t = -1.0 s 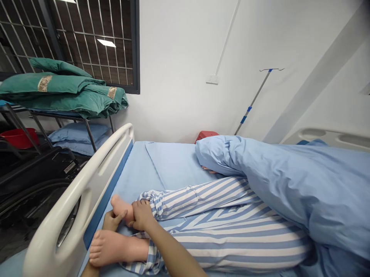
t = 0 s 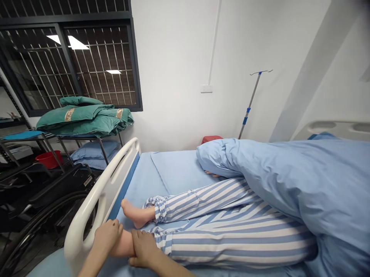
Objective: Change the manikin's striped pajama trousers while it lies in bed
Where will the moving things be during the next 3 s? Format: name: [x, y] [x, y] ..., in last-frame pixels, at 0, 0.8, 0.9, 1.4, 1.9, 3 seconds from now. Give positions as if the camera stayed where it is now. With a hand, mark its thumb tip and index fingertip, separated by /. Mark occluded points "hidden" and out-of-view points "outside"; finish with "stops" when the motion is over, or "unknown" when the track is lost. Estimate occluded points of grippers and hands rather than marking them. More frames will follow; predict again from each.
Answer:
left hand: [119, 224]/[118, 228] [116, 226]/[117, 228] [117, 225]/[118, 228] [123, 219]/[121, 223] [116, 230]/[117, 226] [115, 224]/[112, 230]

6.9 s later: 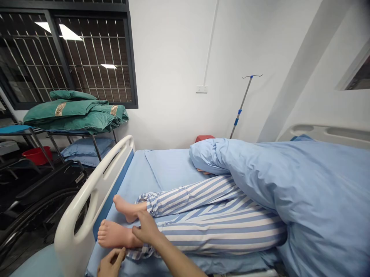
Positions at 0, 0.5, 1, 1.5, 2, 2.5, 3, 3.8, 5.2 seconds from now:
blue and white striped pajama trousers: [213, 215] [211, 219] [207, 219] [204, 219] [204, 218] [205, 218] [208, 217] [192, 222] [198, 224]
left hand: [126, 246]/[125, 253] [141, 229]/[140, 220] [138, 215]/[138, 210] [138, 201]/[139, 201] [142, 208]/[140, 205] [156, 197]/[154, 207] [151, 190]/[149, 200] [148, 197]/[149, 197] [170, 183]/[170, 188]
right hand: [136, 228]/[134, 217] [196, 214]/[192, 210] [202, 218]/[199, 218] [202, 219]/[199, 219] [201, 219]/[199, 219] [200, 219]/[199, 219] [201, 219]/[200, 222] [149, 190]/[153, 195] [173, 176]/[174, 184]

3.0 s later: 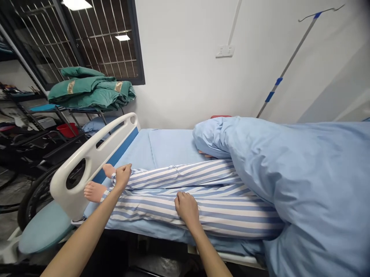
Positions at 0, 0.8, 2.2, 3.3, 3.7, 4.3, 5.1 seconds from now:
blue and white striped pajama trousers: [188, 196] [173, 197] [180, 200] [190, 205] [187, 202] [175, 190] [183, 195]
left hand: [130, 164]/[128, 172] [137, 171]/[139, 171] [158, 160]/[157, 166] [194, 161]/[193, 165] [173, 159]/[172, 165] [137, 163]/[139, 169] [159, 158]/[159, 163]
right hand: [179, 197]/[178, 199] [137, 165]/[139, 170] [160, 154]/[161, 162] [204, 152]/[203, 160] [204, 155]/[202, 161] [137, 162]/[139, 169] [163, 155]/[163, 163]

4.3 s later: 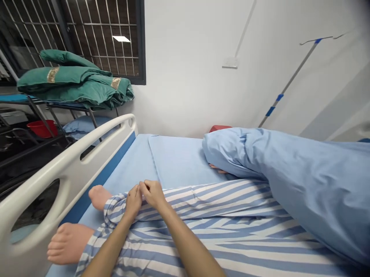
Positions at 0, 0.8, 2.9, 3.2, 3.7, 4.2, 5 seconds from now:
blue and white striped pajama trousers: [199, 229] [209, 230] [210, 231] [204, 231] [193, 232] [191, 231] [187, 229]
left hand: [141, 184]/[142, 192] [173, 176]/[173, 185] [221, 178]/[223, 185] [167, 180]/[169, 186] [148, 186]/[148, 192] [143, 189]/[142, 194] [145, 180]/[144, 187]
right hand: [143, 183]/[145, 193] [179, 174]/[179, 185] [236, 171]/[230, 178] [234, 173]/[233, 180] [225, 179]/[223, 182] [192, 182]/[194, 188] [148, 178]/[149, 190]

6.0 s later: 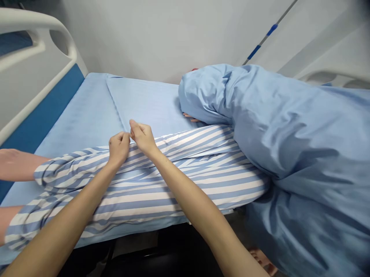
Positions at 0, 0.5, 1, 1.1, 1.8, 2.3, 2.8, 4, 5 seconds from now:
blue and white striped pajama trousers: [159, 177] [168, 175] [182, 175] [183, 176] [175, 182] [168, 187] [167, 186] [181, 191] [177, 190]
left hand: [129, 133]/[129, 142] [156, 131]/[154, 140] [188, 124]/[186, 131] [190, 128]/[189, 133] [98, 183]/[88, 198] [84, 190]/[86, 196] [79, 183]/[84, 194] [181, 180]/[177, 191] [121, 184]/[120, 197]
right hand: [131, 122]/[135, 137] [168, 121]/[166, 135] [200, 115]/[194, 127] [207, 114]/[200, 125] [206, 124]/[202, 132] [86, 195]/[96, 211] [84, 188]/[80, 205] [190, 178]/[190, 193] [212, 179]/[207, 188]

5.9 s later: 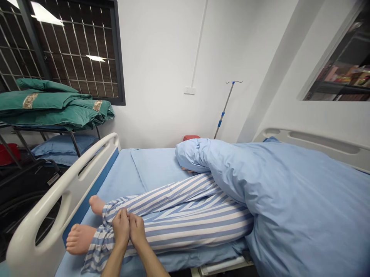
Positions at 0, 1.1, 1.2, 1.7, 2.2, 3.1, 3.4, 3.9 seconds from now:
left hand: [123, 211]/[126, 219] [164, 208]/[165, 217] [167, 208]/[166, 218] [184, 202]/[185, 213] [203, 206]/[203, 216] [131, 217]/[130, 227] [130, 221]/[132, 225] [130, 214]/[131, 223]
right hand: [132, 213]/[127, 225] [171, 206]/[169, 219] [178, 203]/[177, 215] [194, 206]/[194, 217] [211, 205]/[209, 215] [199, 207]/[199, 217] [149, 214]/[152, 228] [130, 216]/[126, 226]

